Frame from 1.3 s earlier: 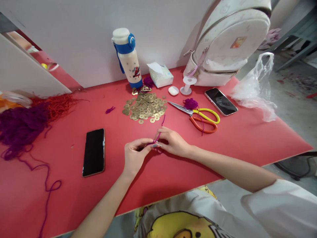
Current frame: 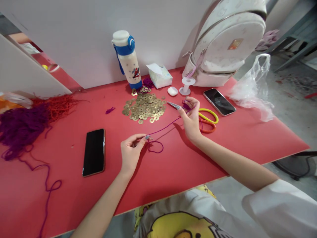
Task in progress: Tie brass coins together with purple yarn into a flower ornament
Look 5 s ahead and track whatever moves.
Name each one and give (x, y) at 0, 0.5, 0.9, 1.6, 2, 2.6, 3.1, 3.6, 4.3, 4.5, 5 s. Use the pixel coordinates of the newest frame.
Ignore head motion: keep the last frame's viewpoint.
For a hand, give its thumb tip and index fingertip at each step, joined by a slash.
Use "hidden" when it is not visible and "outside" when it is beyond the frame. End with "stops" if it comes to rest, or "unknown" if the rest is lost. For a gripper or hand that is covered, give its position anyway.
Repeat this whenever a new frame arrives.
purple yarn strand with coin ornament: (151, 138) (150, 138) (157, 139) (154, 143) (168, 142) (151, 134) (151, 137) (154, 135) (155, 137) stops
left hand: (147, 136)/(147, 136) (149, 138)/(149, 139) (157, 144)/(158, 145) (152, 141)/(153, 144) (167, 160)/(169, 161) (144, 135)/(145, 137) (148, 138)/(150, 140) (152, 139)/(154, 139) (152, 140)/(155, 140) (152, 140)/(156, 141) (154, 142)/(157, 143)
right hand: (179, 106)/(187, 98) (149, 151)/(149, 146) (158, 133)/(159, 141) (153, 147)/(155, 150) (164, 122)/(171, 133) (167, 118)/(164, 117) (150, 148)/(152, 152) (159, 130)/(160, 139) (160, 130)/(157, 131) (156, 137)/(155, 136) (155, 143)/(156, 141)

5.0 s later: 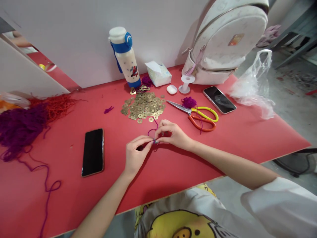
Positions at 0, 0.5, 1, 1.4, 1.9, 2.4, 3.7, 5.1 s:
left hand: (153, 141)/(156, 143) (152, 140)/(155, 140) (154, 141)/(156, 142) (150, 138)/(151, 139) (153, 142)/(154, 144) (151, 138)/(150, 137) (152, 139)/(153, 139) (153, 141)/(150, 140)
right hand: (154, 142)/(155, 140) (155, 134)/(158, 133) (168, 113)/(168, 113) (157, 132)/(156, 130) (152, 145)/(153, 145) (157, 135)/(158, 138) (158, 131)/(158, 132) (158, 131)/(159, 141)

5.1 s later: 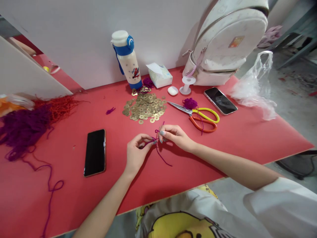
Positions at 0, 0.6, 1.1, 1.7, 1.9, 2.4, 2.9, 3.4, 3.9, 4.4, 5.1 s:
purple yarn strand with coin ornament: (157, 139) (157, 140) (157, 140) (152, 140) (152, 139) (152, 139) (159, 147) (152, 144) (156, 146) (166, 143) (146, 137)
left hand: (154, 141)/(152, 140) (155, 143)/(154, 141) (159, 145)/(160, 143) (151, 138)/(153, 140) (153, 139)/(153, 141) (150, 138)/(151, 142) (158, 150)/(158, 152) (148, 141)/(151, 143) (156, 143)/(156, 148) (163, 159)/(161, 163) (143, 135)/(145, 136)
right hand: (160, 132)/(161, 142) (165, 128)/(167, 138) (166, 119)/(166, 123) (151, 148)/(152, 144) (150, 149)/(152, 144) (154, 144)/(154, 149) (156, 139)/(159, 146) (153, 144)/(155, 153) (153, 155)/(157, 144) (166, 115)/(176, 125) (152, 152)/(145, 143)

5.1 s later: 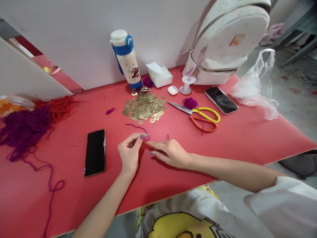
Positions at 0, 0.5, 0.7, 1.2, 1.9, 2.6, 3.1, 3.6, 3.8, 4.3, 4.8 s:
purple yarn strand with coin ornament: (146, 138) (147, 138) (148, 140) (155, 140) (156, 139) (157, 141) stops
left hand: (143, 135)/(145, 136) (145, 136)/(147, 137) (148, 137)/(150, 139) (152, 139)/(155, 140) (153, 140)/(156, 141) stops
right hand: (152, 152)/(145, 143) (154, 146)/(146, 139) (150, 155)/(148, 150) (160, 133)/(160, 140) (161, 129)/(160, 135) (156, 137)/(156, 138) (156, 138)/(156, 139) (156, 139)/(156, 140) (156, 140)/(156, 140) (157, 137)/(158, 139) (157, 135)/(158, 137)

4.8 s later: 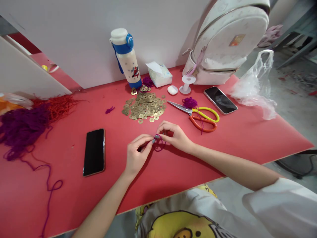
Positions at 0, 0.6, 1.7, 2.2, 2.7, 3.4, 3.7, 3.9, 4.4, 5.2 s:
purple yarn strand with coin ornament: (158, 141) (157, 141) (157, 143) (155, 141) (155, 142) (155, 140) (156, 139) (153, 138) (151, 136) (150, 136)
left hand: (152, 141)/(155, 143) (151, 141)/(155, 143) (152, 141)/(157, 143) (150, 140)/(154, 141) (151, 140)/(156, 142) (151, 140)/(156, 141) (152, 141)/(155, 140) (151, 139)/(152, 139) (149, 138)/(151, 137) (149, 138)/(150, 137)
right hand: (156, 134)/(157, 137) (156, 137)/(155, 137) (156, 139)/(156, 140) (157, 132)/(158, 132) (156, 138)/(156, 138) (156, 140)/(158, 142) (176, 106)/(170, 116) (172, 113)/(172, 97) (154, 141)/(154, 143) (153, 142)/(153, 143)

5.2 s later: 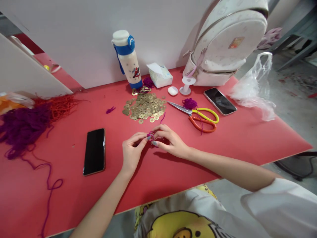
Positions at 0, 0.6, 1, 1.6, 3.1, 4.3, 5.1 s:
left hand: (149, 137)/(150, 137) (150, 138)/(151, 139) (149, 138)/(151, 138) (149, 138)/(151, 139) (154, 142)/(151, 141) (149, 137)/(151, 140) (145, 140)/(149, 141)
right hand: (153, 142)/(153, 143) (153, 141)/(155, 143) (151, 145)/(154, 142) (153, 142)/(155, 140) (161, 130)/(160, 134) (151, 144)/(151, 142) (153, 143)/(155, 149)

